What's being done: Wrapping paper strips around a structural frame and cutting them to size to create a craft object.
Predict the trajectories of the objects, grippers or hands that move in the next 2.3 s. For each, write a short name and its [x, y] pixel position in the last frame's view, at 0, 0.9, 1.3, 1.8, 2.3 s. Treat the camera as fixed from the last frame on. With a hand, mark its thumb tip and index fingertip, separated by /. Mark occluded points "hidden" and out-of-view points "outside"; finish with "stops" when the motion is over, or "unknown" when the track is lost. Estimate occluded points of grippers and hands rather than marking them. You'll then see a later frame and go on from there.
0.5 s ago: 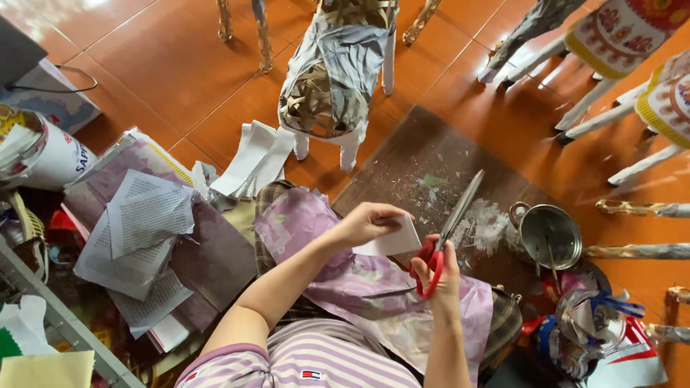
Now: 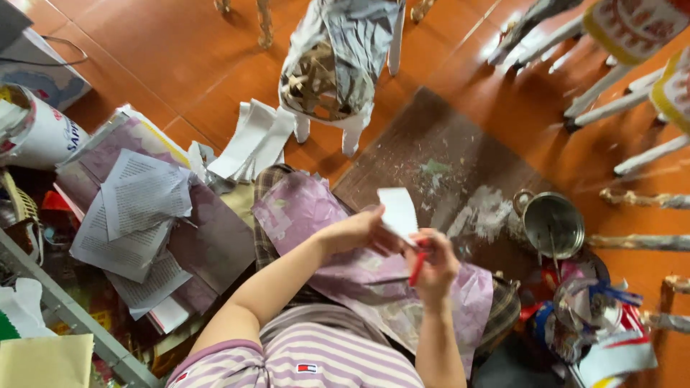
red-handled scissors: [415, 250] [423, 260] [429, 255] [478, 210] [554, 244]
folded white paper strip: [397, 216] [369, 199] [381, 209] [367, 203] [428, 207]
left hand: [384, 202]/[396, 221] [374, 194]/[377, 195] [374, 207]/[377, 209] [376, 200]/[380, 202] [451, 187]/[442, 206]
right hand: [407, 243]/[417, 235] [419, 292]/[396, 259] [441, 284]/[399, 257] [469, 212]/[464, 211] [434, 235]/[427, 217]

